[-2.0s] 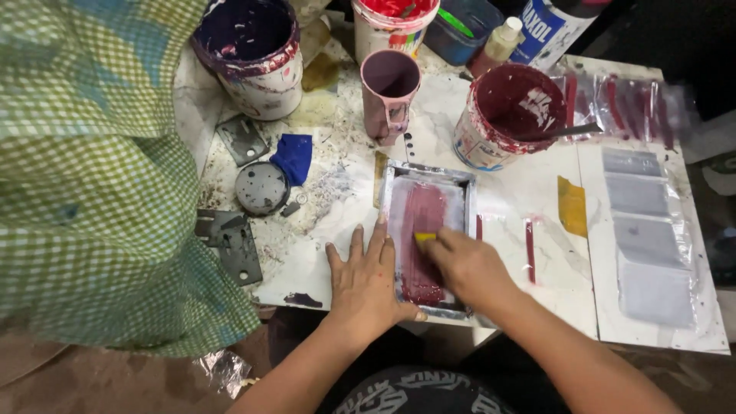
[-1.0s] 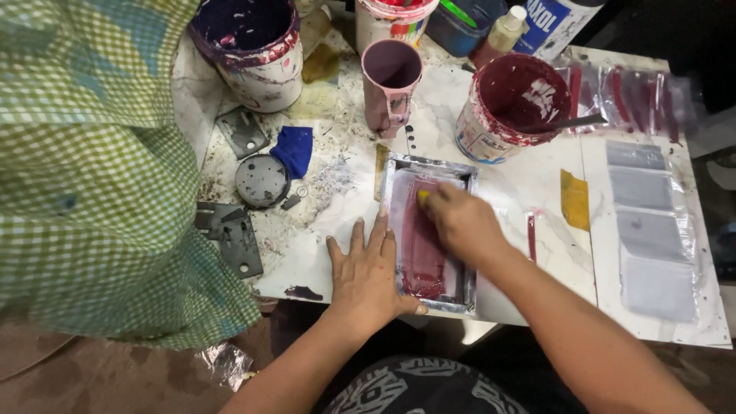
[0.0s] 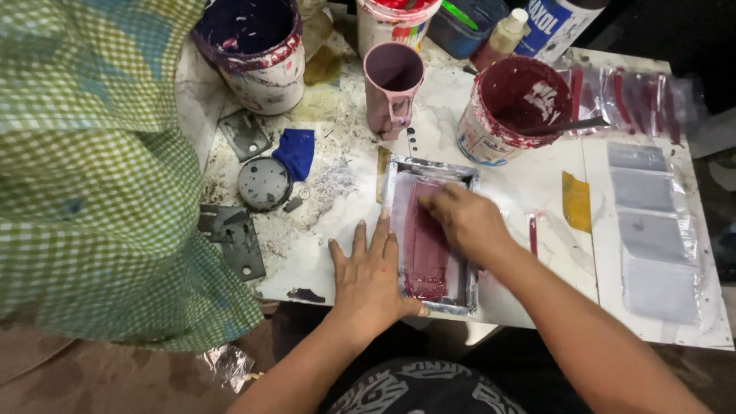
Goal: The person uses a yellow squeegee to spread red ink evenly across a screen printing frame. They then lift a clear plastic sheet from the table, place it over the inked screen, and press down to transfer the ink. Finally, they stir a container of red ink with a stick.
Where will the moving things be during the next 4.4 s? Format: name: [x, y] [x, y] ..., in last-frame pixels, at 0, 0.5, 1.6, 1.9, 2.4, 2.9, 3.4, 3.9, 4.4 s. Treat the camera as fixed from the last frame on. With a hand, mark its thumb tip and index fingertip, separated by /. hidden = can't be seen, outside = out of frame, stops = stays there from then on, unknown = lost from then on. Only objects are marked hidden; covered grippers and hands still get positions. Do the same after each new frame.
yellow squeegee: [424, 200] [420, 276] [426, 204] [416, 220] [428, 225] [425, 240] [440, 272] [435, 195] [423, 204]
right hand: [435, 208]/[432, 208] [438, 290]/[431, 280] [433, 202]/[435, 206] [427, 233]/[419, 220] [442, 215]/[442, 220] [434, 253]/[435, 253] [447, 273]/[448, 277] [440, 195]/[444, 190] [429, 211]/[433, 213]

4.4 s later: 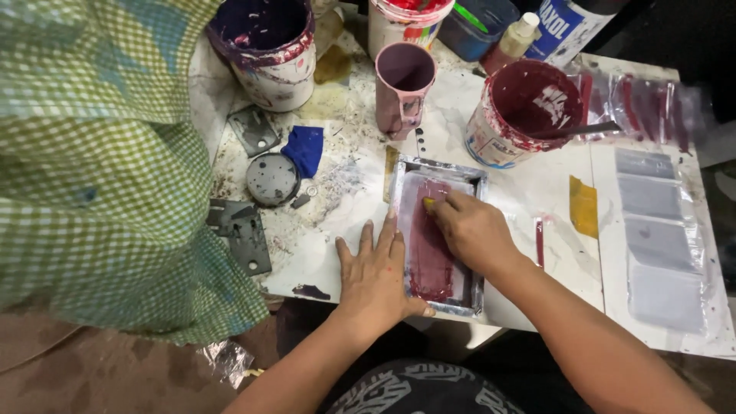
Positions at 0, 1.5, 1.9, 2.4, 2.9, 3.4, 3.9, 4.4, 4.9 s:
yellow squeegee: [429, 205] [436, 207] [428, 232] [428, 283] [426, 284] [426, 292] [434, 300] stops
left hand: [432, 314]/[397, 238] [431, 315]/[396, 240] [429, 312]/[396, 240] [427, 313]/[397, 238] [425, 325]/[400, 231] [416, 322]/[402, 230] [401, 254]/[394, 234] [398, 231]/[396, 225] [395, 229]/[379, 230]
right hand: [436, 211]/[439, 213] [447, 206]/[453, 205] [435, 242]/[440, 244] [442, 300]/[436, 297] [440, 300]/[435, 296] [442, 313]/[438, 308] [560, 290]/[569, 269] [574, 290]/[587, 269] [575, 285]/[578, 274]

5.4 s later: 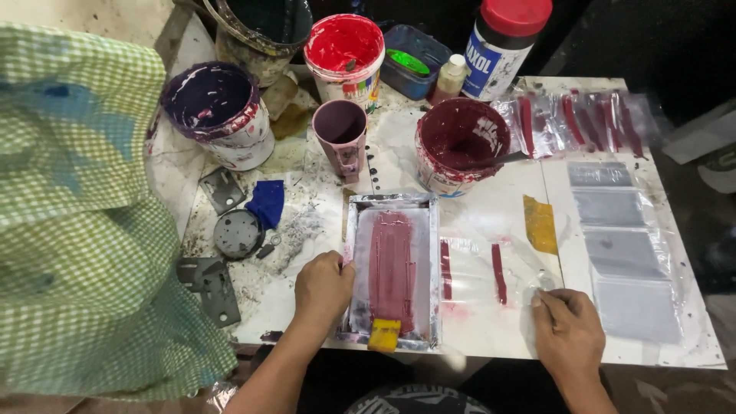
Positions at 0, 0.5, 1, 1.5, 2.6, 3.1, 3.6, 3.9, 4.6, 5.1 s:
metal screen printing frame: [391, 270] [328, 268] [273, 238] [276, 230] [281, 233] stops
clear plastic sheet with red stripes: [450, 270] [450, 270] [450, 270] [450, 270] [450, 270] [450, 270] [446, 271] [447, 273] [542, 253] [645, 147]
left hand: [351, 266]/[341, 274] [285, 268]/[280, 276] [228, 239]/[217, 245] [224, 226]/[221, 230] [289, 246]/[265, 240] [354, 295]/[354, 278] [356, 282]/[359, 288] [359, 280]/[358, 290] [433, 272]/[446, 265] [556, 164]/[567, 172]
right hand: [541, 301]/[541, 292] [541, 302]/[542, 292] [539, 303]/[543, 289] [541, 303]/[548, 284] [545, 305]/[552, 297] [546, 287]/[550, 272] [540, 285]/[543, 281] [546, 283]/[545, 281] [648, 267]/[647, 262] [730, 165]/[727, 168]

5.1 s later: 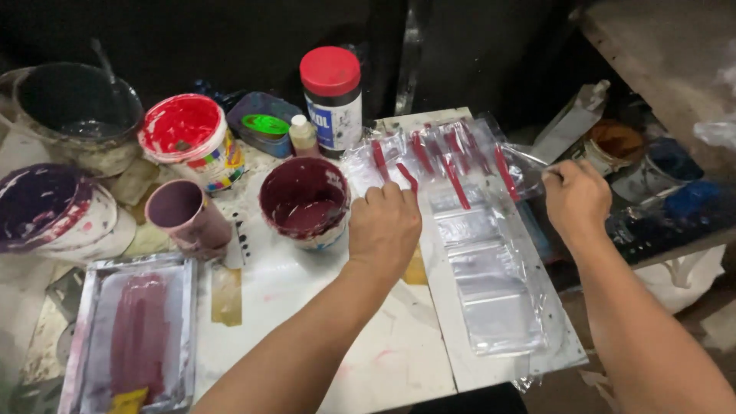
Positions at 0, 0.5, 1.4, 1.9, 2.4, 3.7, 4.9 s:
clear plastic sheet with red stripes: [457, 182] [454, 142] [434, 150] stops
left hand: [387, 210]/[398, 216] [402, 153]/[403, 157] [426, 256]/[428, 256] [272, 341]/[277, 336] [234, 363]/[235, 354] [242, 363]/[241, 353] [242, 362]/[243, 355]
right hand: [552, 176]/[552, 178] [531, 139]/[531, 135] [546, 236]/[547, 233] [530, 332]/[530, 326] [534, 341]/[550, 325] [565, 341]/[565, 335] [565, 324]/[571, 323]

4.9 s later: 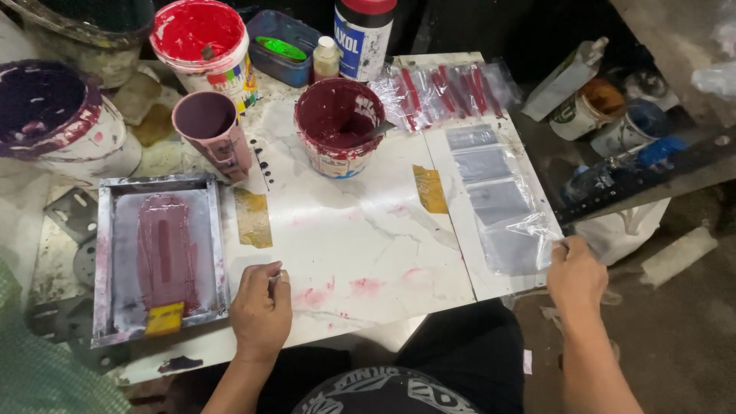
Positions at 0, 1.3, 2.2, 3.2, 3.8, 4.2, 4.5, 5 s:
blank clear plastic sheet: [499, 199] [503, 187] [508, 185] [509, 190] [491, 93] [481, 43] [480, 128] [474, 189]
left hand: [279, 276]/[279, 271] [529, 295]/[527, 227] [520, 239]/[529, 222] [487, 174]/[486, 185] [486, 53]/[490, 58] [488, 14]/[491, 24] [482, 103]/[477, 117] [456, 190]/[443, 203]
right hand: [562, 246]/[565, 247] [552, 240]/[549, 246] [541, 242]/[529, 240] [534, 242]/[530, 234] [525, 245]/[525, 235] [520, 246]/[523, 235] [519, 252]/[519, 237] [455, 239]/[478, 200]

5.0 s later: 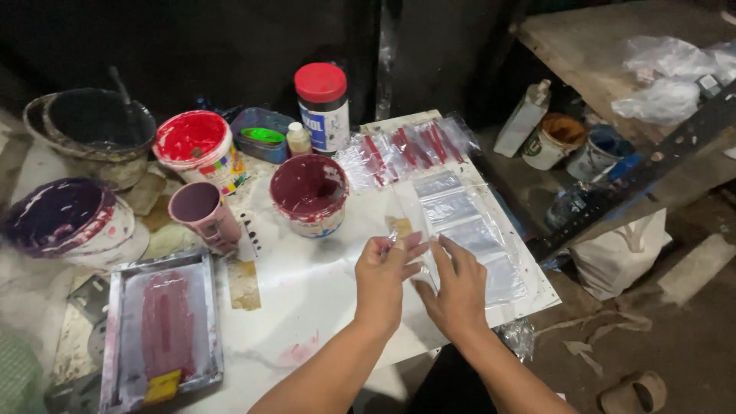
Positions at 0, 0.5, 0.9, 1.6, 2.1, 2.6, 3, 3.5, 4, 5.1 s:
blank clear plastic sheet: [420, 236] [419, 263] [413, 278] [374, 314] [357, 330] [361, 361] [329, 344] [348, 328] [346, 329] [339, 292]
left hand: [400, 239]/[391, 252] [374, 287]/[380, 284] [396, 294]/[392, 286] [310, 328]/[312, 326] [281, 337]/[288, 328] [345, 368]/[351, 366] [249, 315]/[253, 323] [255, 340]/[262, 336] [256, 343]/[252, 337] [255, 331]/[259, 322]
right hand: [420, 282]/[432, 244] [465, 229]/[445, 222] [470, 241]/[447, 231] [450, 273]/[453, 260] [462, 285]/[443, 275] [362, 380]/[350, 345] [403, 366]/[399, 368] [432, 298]/[426, 304] [429, 297]/[432, 283] [419, 273]/[422, 273]

